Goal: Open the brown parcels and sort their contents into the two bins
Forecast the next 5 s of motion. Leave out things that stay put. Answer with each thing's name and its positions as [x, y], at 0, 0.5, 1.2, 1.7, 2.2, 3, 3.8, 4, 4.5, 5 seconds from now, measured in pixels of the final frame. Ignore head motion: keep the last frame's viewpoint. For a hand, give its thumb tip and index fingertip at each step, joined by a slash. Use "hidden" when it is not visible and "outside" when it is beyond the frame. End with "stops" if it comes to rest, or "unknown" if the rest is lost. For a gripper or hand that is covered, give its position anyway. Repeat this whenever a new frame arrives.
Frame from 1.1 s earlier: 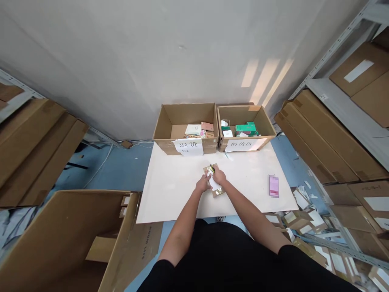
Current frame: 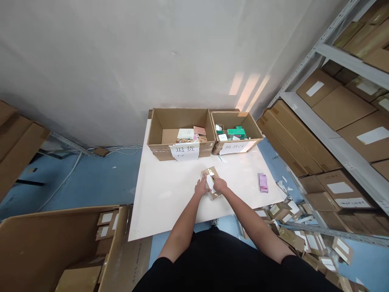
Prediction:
yellow and black utility knife: [214, 181] [224, 198] [228, 174] [230, 181] [231, 182] [232, 183] [215, 167] [223, 168] [226, 172] [230, 181]
right hand: [214, 187]/[212, 177] [227, 204]/[223, 195] [225, 174]/[228, 172] [227, 175]/[228, 181] [226, 177]/[229, 184] [226, 178]/[231, 185] [211, 170]/[216, 169] [218, 171]/[221, 172] [220, 175]/[225, 175] [226, 176]/[229, 183]

